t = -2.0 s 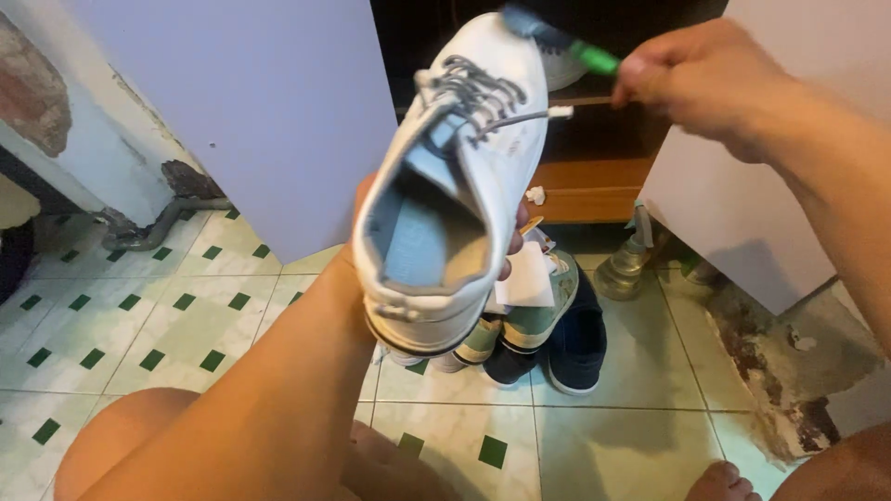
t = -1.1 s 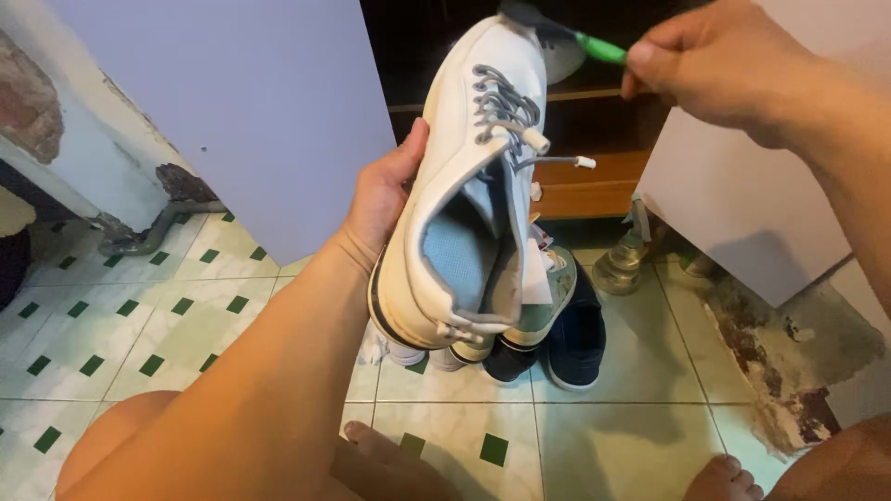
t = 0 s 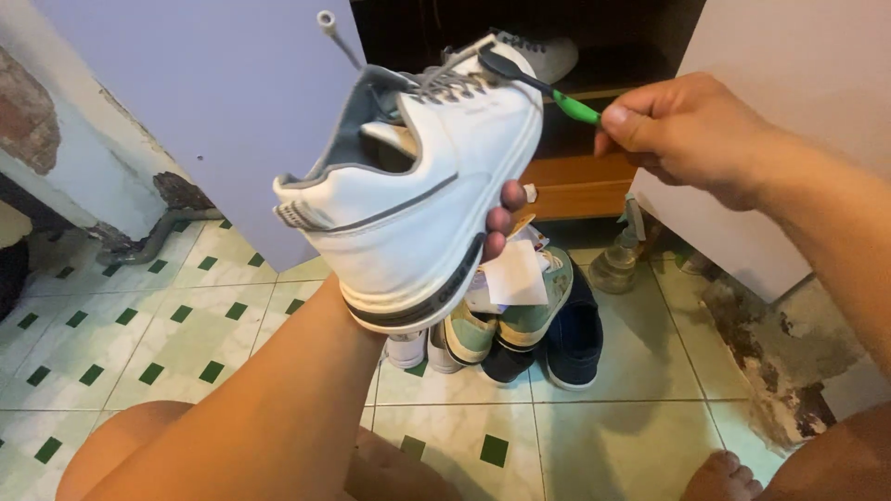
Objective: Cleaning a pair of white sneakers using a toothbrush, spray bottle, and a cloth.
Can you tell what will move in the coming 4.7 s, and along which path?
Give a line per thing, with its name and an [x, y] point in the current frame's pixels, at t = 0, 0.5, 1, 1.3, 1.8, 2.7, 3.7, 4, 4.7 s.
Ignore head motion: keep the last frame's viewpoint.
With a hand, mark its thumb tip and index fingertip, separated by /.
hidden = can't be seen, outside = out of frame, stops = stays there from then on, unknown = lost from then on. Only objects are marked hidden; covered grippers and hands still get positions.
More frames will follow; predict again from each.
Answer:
white sneaker with gray laces: [425, 184] [417, 180] [407, 174] [408, 173] [394, 179] [411, 172] [443, 136] [461, 125] [467, 118]
green and black toothbrush: [576, 109] [542, 162] [574, 127] [562, 155] [567, 147] [560, 151] [604, 138] [613, 137] [612, 130]
left hand: [419, 136]/[521, 157] [417, 133]/[500, 149] [408, 132]/[499, 139] [397, 130]/[496, 137] [399, 137]/[483, 139] [406, 121]/[490, 132] [452, 95]/[526, 111] [465, 84]/[545, 102] [452, 60]/[571, 99]
right hand: [606, 122]/[603, 159] [585, 150]/[589, 196] [592, 154]/[589, 192] [586, 166]/[586, 203] [577, 176]/[578, 207] [582, 170]/[585, 207] [622, 157]/[625, 200] [640, 153]/[639, 197] [644, 140]/[641, 179]

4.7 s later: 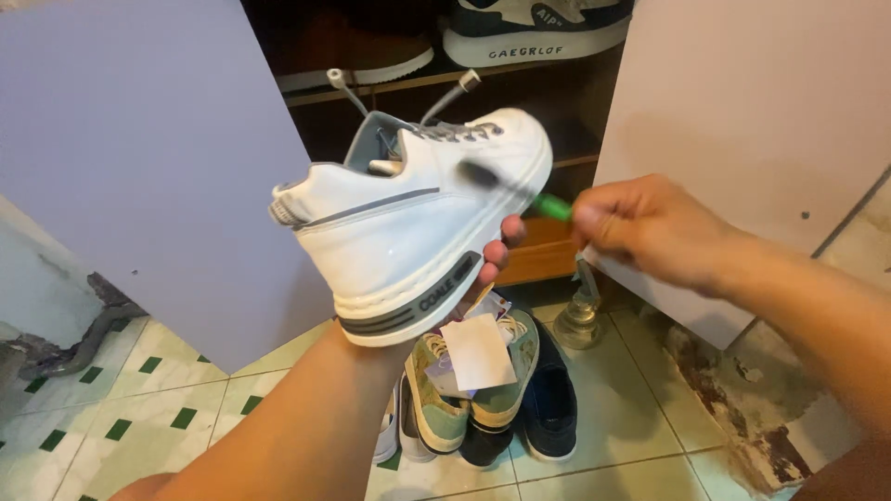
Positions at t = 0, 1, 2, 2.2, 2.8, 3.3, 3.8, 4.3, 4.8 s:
white sneaker with gray laces: [418, 216] [401, 206] [393, 229] [387, 226] [378, 219] [404, 207] [439, 202] [430, 191] [449, 216]
green and black toothbrush: [554, 207] [520, 186] [585, 157] [516, 244] [508, 244] [472, 277] [536, 231] [597, 231] [578, 209]
left hand: [399, 165]/[511, 193] [409, 171]/[489, 185] [372, 192]/[481, 189] [361, 180]/[463, 180] [372, 177]/[465, 178] [396, 171]/[468, 179] [387, 218]/[447, 203] [342, 187]/[406, 180] [393, 155]/[445, 184]
right hand: [583, 215]/[587, 249] [553, 200]/[547, 222] [597, 184]/[603, 213] [557, 232]/[570, 255] [543, 241]/[552, 256] [510, 261]/[514, 271] [577, 235]/[586, 260] [614, 239]/[619, 259] [604, 216]/[616, 235]

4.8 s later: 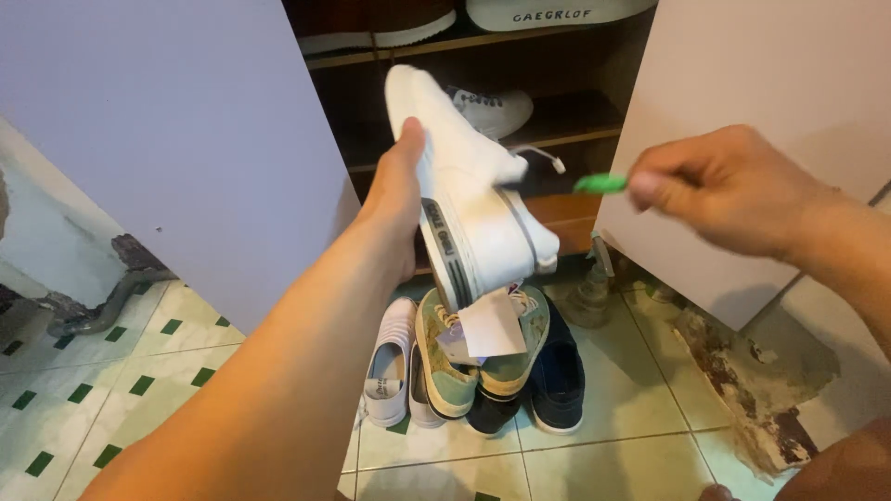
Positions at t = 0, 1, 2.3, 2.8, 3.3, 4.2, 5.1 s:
white sneaker with gray laces: [466, 188] [481, 225] [479, 239] [479, 237] [484, 244] [497, 246] [478, 234]
green and black toothbrush: [600, 184] [605, 129] [612, 139] [589, 210] [572, 174] [596, 160] [602, 221]
left hand: [413, 121]/[464, 155] [466, 137]/[515, 162] [449, 165]/[506, 187] [449, 162]/[511, 185] [445, 156]/[509, 189] [469, 251]/[503, 227] [444, 252]/[486, 217]
right hand: [627, 192]/[638, 213] [632, 151]/[644, 174] [648, 167]/[654, 189] [628, 183]/[633, 202] [601, 179]/[613, 196] [627, 168]/[632, 183] [635, 189]/[642, 202]

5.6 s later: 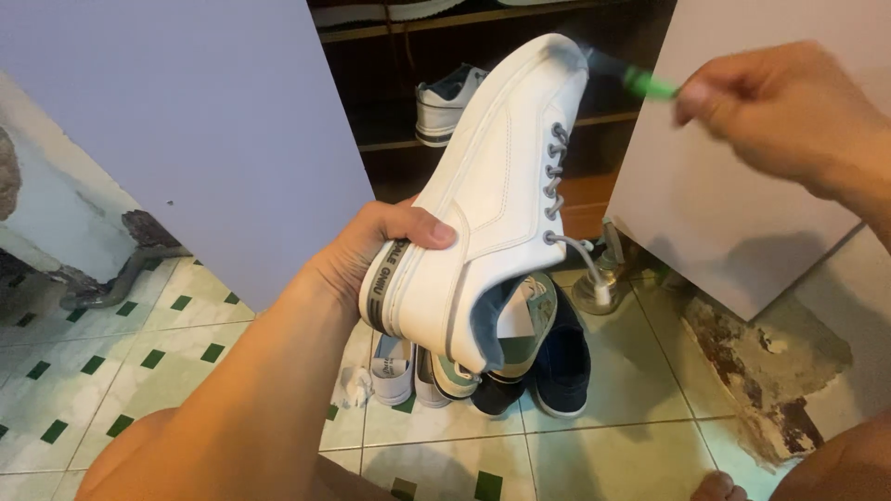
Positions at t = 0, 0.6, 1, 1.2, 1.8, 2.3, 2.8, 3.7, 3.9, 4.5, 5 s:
green and black toothbrush: [649, 86] [598, 112] [590, 158] [603, 130] [593, 128] [536, 186] [599, 112] [586, 157] [603, 116] [654, 71] [648, 62]
left hand: [439, 235]/[486, 202] [437, 229]/[487, 206] [456, 230]/[496, 189] [465, 237]/[495, 189] [474, 227]/[500, 180] [478, 229]/[498, 188] [480, 226]/[503, 182] [466, 226]/[494, 174] [470, 231]/[497, 181] [460, 231]/[496, 181] [448, 236]/[490, 198]
right hand: [670, 122]/[664, 140] [658, 100]/[653, 122] [635, 147]/[636, 162] [623, 156]/[630, 169] [613, 149]/[610, 165] [592, 166]/[600, 179] [620, 142]/[617, 158] [634, 158]/[635, 169] [646, 126]/[645, 144] [682, 98]/[680, 118] [674, 103]/[681, 129]

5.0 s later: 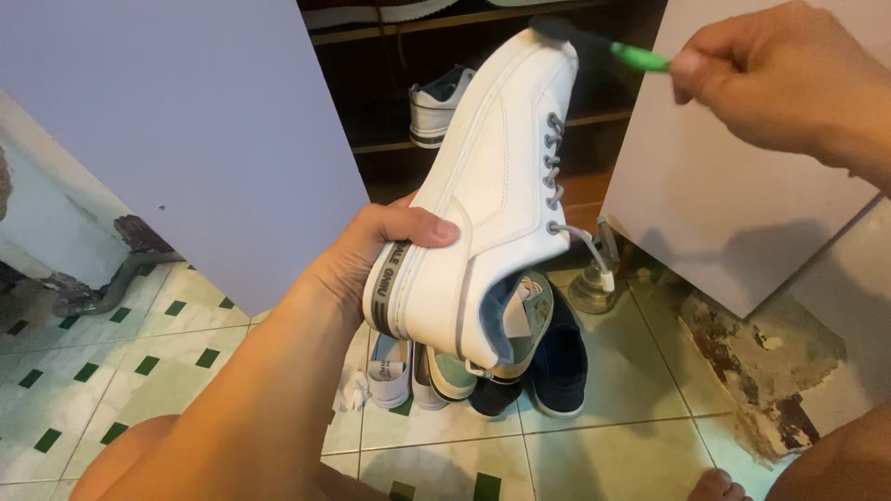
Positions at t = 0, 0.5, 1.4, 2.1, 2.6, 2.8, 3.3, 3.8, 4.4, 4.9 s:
white sneaker with gray laces: [480, 206] [463, 185] [432, 173] [421, 184] [414, 183] [407, 183] [391, 190] [388, 179] [388, 185] [396, 181]
green and black toothbrush: [639, 58] [662, 47] [602, 105] [579, 68] [567, 103] [566, 106] [615, 81] [547, 153] [583, 98] [604, 85]
left hand: [444, 231]/[485, 194] [419, 222]/[469, 209] [362, 197]/[433, 178] [357, 168]/[464, 166] [347, 160]/[471, 160] [369, 180]/[470, 177] [380, 175]/[477, 179] [362, 160]/[472, 157] [358, 158]/[478, 165] [375, 159]/[479, 178]
right hand: [665, 98]/[673, 125] [681, 74]/[675, 103] [614, 115]/[609, 146] [602, 96]/[600, 123] [601, 117]/[599, 139] [610, 116]/[609, 144] [636, 111]/[632, 140] [587, 156]/[584, 176] [632, 90]/[634, 118] [656, 90]/[659, 120]

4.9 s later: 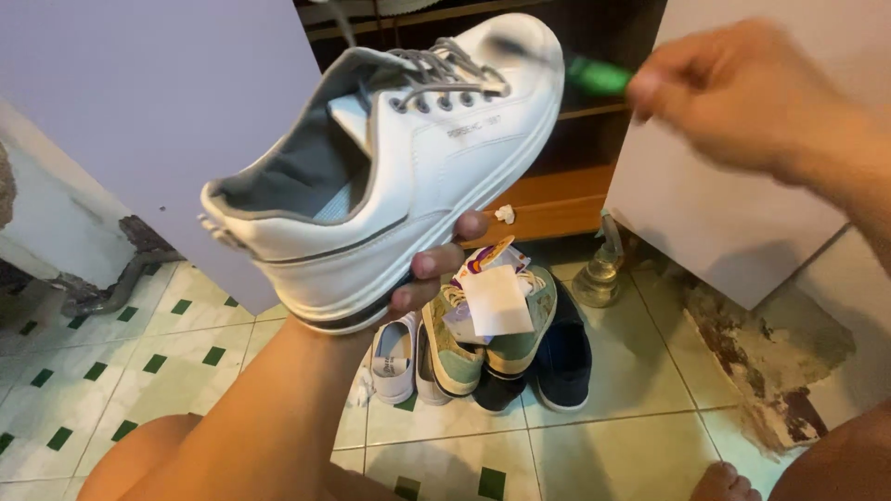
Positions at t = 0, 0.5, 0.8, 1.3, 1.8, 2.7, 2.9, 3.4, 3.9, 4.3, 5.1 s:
white sneaker with gray laces: [393, 174] [405, 156] [400, 156] [396, 147] [399, 141] [413, 116] [436, 119] [452, 148] [453, 170] [458, 160] [484, 180]
green and black toothbrush: [601, 77] [537, 184] [572, 144] [523, 174] [577, 148] [576, 174] [519, 151] [598, 190] [572, 158] [583, 154] [620, 45]
left hand: [371, 153]/[475, 171] [399, 142]/[497, 142] [400, 144]/[495, 143] [390, 147]/[476, 138] [386, 139]/[490, 129] [384, 142]/[468, 139] [395, 138]/[453, 135] [401, 121]/[447, 147] [422, 118]/[467, 155] [422, 111]/[464, 148] [461, 131]/[496, 169]
right hand: [653, 80]/[657, 111] [580, 188]/[582, 209] [608, 157]/[606, 191] [552, 193]/[560, 221] [585, 169]/[587, 189] [591, 180]/[592, 190] [561, 163]/[562, 176] [613, 192]/[611, 201] [622, 138]/[622, 151] [614, 164]/[617, 170] [661, 54]/[665, 76]

